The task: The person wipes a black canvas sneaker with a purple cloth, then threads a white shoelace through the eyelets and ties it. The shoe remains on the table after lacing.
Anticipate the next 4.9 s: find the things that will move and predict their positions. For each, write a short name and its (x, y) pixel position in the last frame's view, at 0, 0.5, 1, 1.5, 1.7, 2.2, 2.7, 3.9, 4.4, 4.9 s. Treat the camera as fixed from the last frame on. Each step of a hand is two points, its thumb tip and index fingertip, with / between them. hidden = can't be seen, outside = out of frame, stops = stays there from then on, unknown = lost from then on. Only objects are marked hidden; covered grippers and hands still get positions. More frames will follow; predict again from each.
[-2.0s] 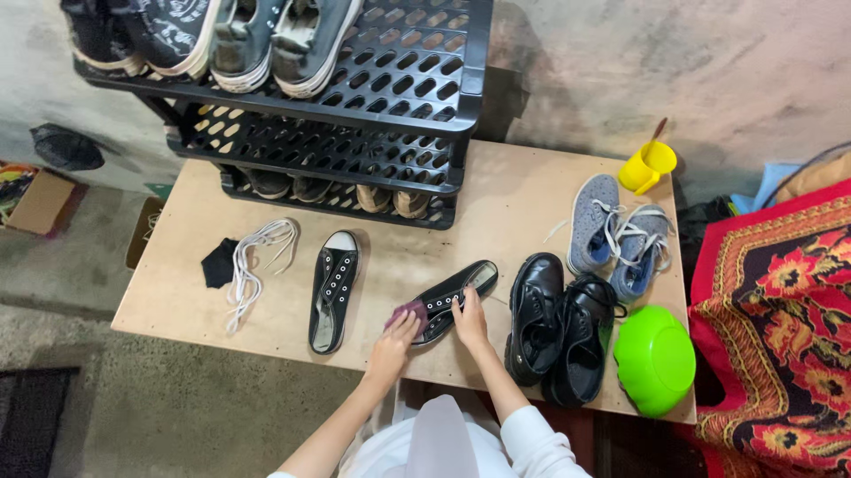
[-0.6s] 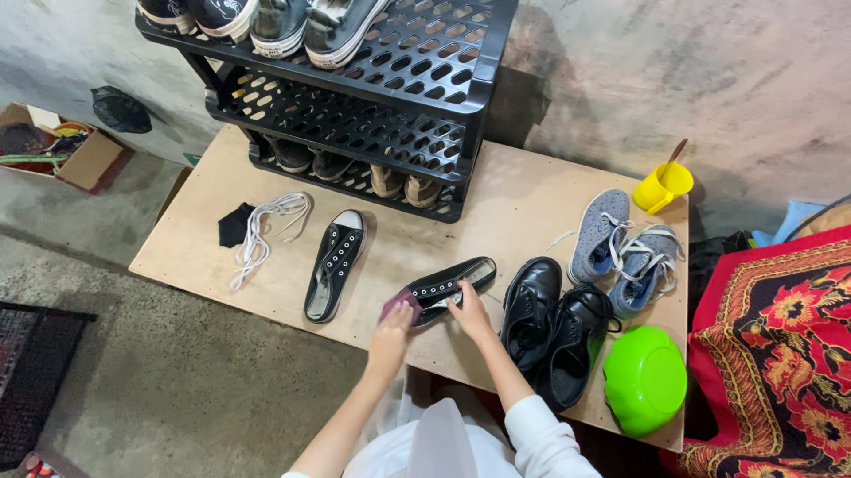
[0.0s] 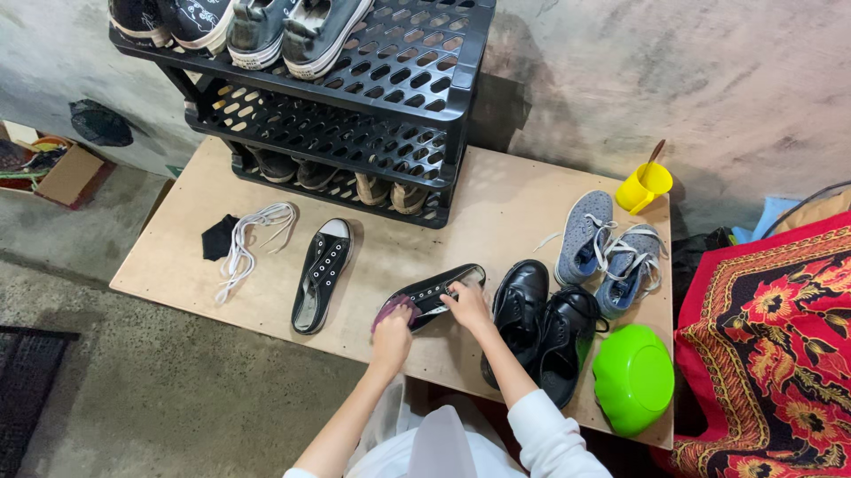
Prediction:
purple cloth: (395, 309) (410, 308) (416, 303) (399, 306) (383, 285) (401, 291) (455, 262) (420, 268) (389, 290) (416, 286)
left hand: (404, 321)/(411, 309) (406, 324)/(421, 309) (415, 320)/(431, 307) (396, 320)/(409, 309) (372, 292)/(386, 282) (384, 308)/(401, 292) (434, 277)/(452, 264) (409, 283)/(429, 277) (372, 304)/(390, 286) (391, 306)/(415, 283)

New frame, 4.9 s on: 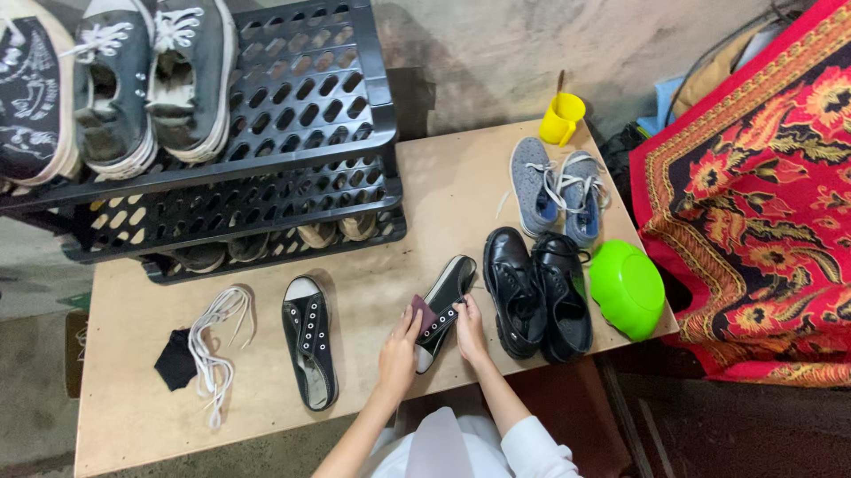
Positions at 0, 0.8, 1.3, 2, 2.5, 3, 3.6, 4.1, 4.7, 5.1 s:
purple cloth: (422, 313) (455, 268) (438, 299) (420, 347) (413, 354) (402, 351) (395, 345) (394, 331) (445, 326) (429, 318)
left hand: (407, 345)/(420, 311) (442, 288)/(449, 264) (418, 322)/(436, 296) (403, 379)/(421, 342) (394, 389)/(412, 355) (397, 386)/(412, 356) (388, 376)/(394, 348) (402, 360)/(405, 332) (443, 350)/(453, 324) (425, 337)/(434, 315)
right hand: (459, 303)/(453, 298) (457, 302)/(453, 299) (459, 304)/(458, 303) (461, 305)/(460, 301) (459, 305)/(458, 303) (445, 300)/(446, 299) (450, 315)/(449, 297) (438, 307)/(442, 301) (462, 308)/(458, 314) (459, 315)/(461, 318)

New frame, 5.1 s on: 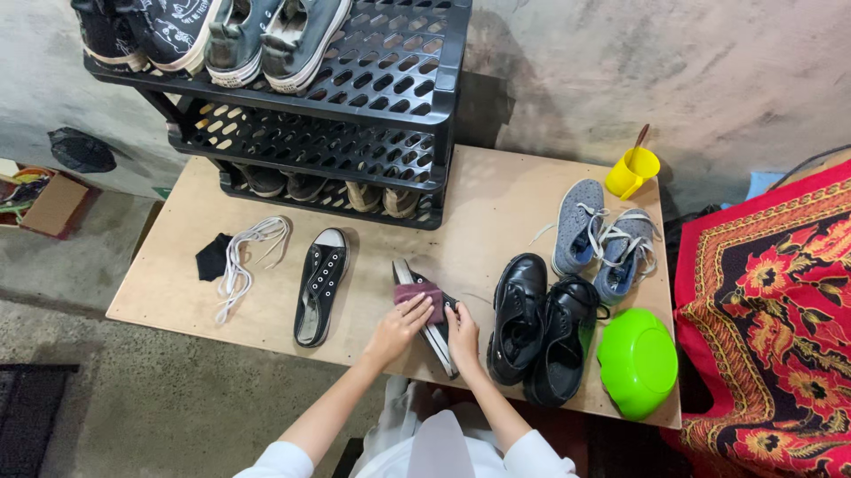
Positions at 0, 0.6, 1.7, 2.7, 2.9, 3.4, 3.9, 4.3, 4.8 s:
black canvas sneaker: (428, 317) (419, 322) (427, 311) (425, 319) (420, 316) (399, 315) (398, 309) (406, 303) (402, 291)
purple cloth: (419, 299) (379, 280) (440, 323) (400, 284) (401, 285) (383, 314) (362, 330) (361, 331) (382, 331)
left hand: (409, 315)/(425, 298) (376, 304)/(385, 286) (433, 351)/(449, 336) (399, 311)/(412, 291) (397, 317)/(411, 293) (390, 334)/(388, 308) (348, 324)/(357, 317) (348, 330)/(354, 320) (393, 350)/(387, 330)
right hand: (449, 309)/(450, 313) (437, 316)/(442, 313) (455, 304)/(451, 307) (445, 310)/(440, 313) (439, 309)/(435, 311) (405, 330)/(408, 327) (392, 338)/(404, 331) (402, 311)/(405, 318) (408, 287)/(403, 291)

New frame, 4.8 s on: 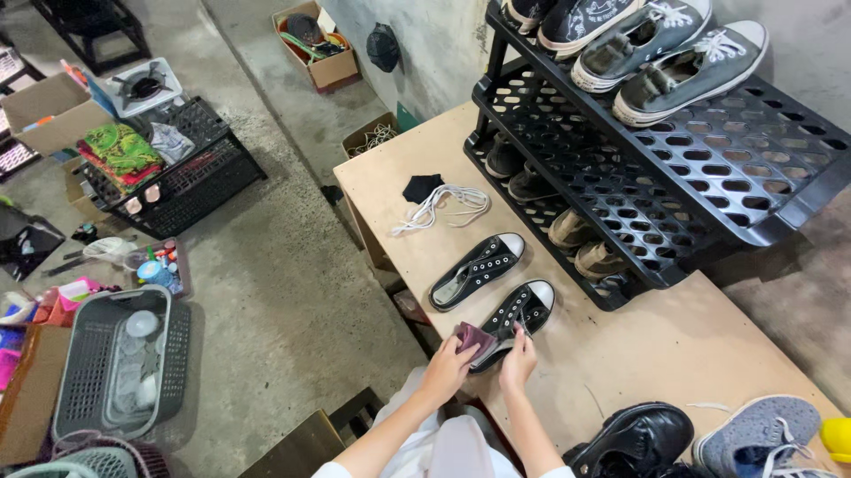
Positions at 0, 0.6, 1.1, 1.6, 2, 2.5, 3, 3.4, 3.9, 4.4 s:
black canvas sneaker: (509, 325) (496, 324) (489, 321) stops
purple cloth: (473, 341) (467, 324) (479, 303) (483, 300) (483, 301) (475, 310) (467, 317) (472, 310) (489, 292) (499, 285)
left hand: (469, 363)/(478, 344) (448, 344)/(469, 323) (461, 320)/(484, 302) (460, 318)/(485, 301) (461, 316)/(487, 300) (454, 320)/(481, 305) (444, 326)/(472, 311) (451, 321)/(481, 303) (469, 308)/(496, 289) (476, 302)/(503, 283)
right hand: (518, 326)/(509, 326) (489, 328)/(491, 334) (489, 330)/(486, 340) stops

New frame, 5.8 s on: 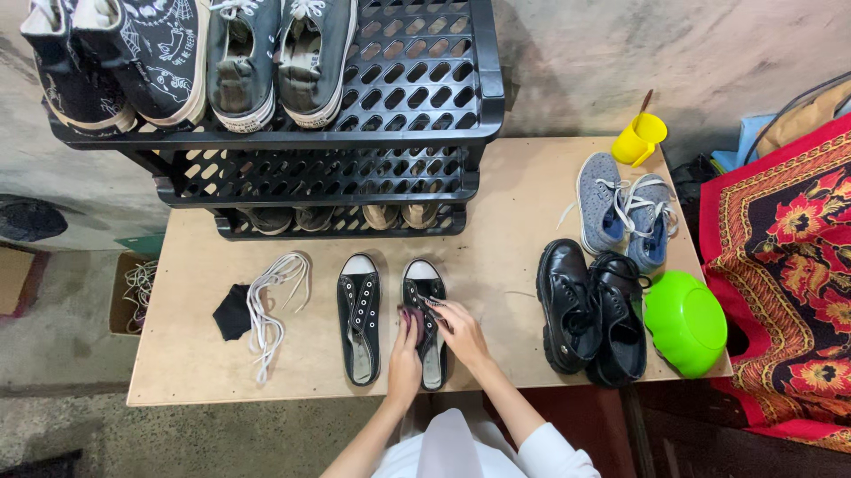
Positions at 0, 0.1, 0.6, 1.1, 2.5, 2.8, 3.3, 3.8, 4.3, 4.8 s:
purple cloth: (411, 320) (405, 298) (402, 294) (414, 270) (416, 284) (418, 301) (407, 276) (417, 331) (420, 321) (425, 330)
left hand: (408, 345)/(411, 312) (405, 328)/(407, 295) (401, 317)/(404, 286) (405, 296)/(420, 266) (407, 303)/(420, 288) (412, 314)/(421, 303) (394, 295)/(406, 280) (417, 356)/(425, 328) (423, 352)/(422, 315) (429, 355)/(436, 324)
right hand: (438, 321)/(433, 303) (438, 320)/(431, 305) (438, 313)/(444, 292) (433, 327)/(436, 308) (438, 330)/(441, 324) (451, 323)/(453, 317) (448, 333)/(452, 327) (438, 322)/(439, 318) stops

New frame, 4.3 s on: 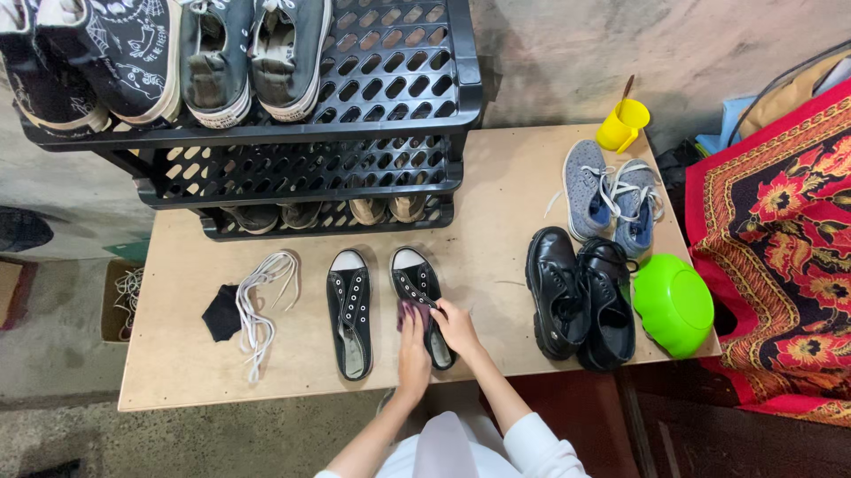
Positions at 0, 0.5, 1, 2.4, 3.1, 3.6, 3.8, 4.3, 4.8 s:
black canvas sneaker: (422, 305) (422, 304) (421, 306) (420, 305) (448, 286) (458, 293) (456, 296) (453, 296) (457, 291)
purple cloth: (412, 313) (418, 322) (412, 310) (410, 297) (464, 340) (430, 276) (424, 274) (424, 277) (436, 300)
left hand: (416, 344)/(414, 307) (422, 347)/(429, 315) (423, 330)/(406, 298) (423, 310)/(405, 289) (463, 350)/(448, 330) (432, 284)/(434, 265) (426, 290)/(436, 274) (412, 289)/(424, 273) (428, 320)/(433, 294)
right hand: (433, 311)/(437, 309) (435, 309)/(438, 308) (434, 309)/(437, 309) (432, 310)/(434, 309) (458, 298)/(457, 294) (472, 298)/(475, 301) (467, 289)/(473, 300) (464, 280)/(470, 283) (452, 275)/(454, 268)

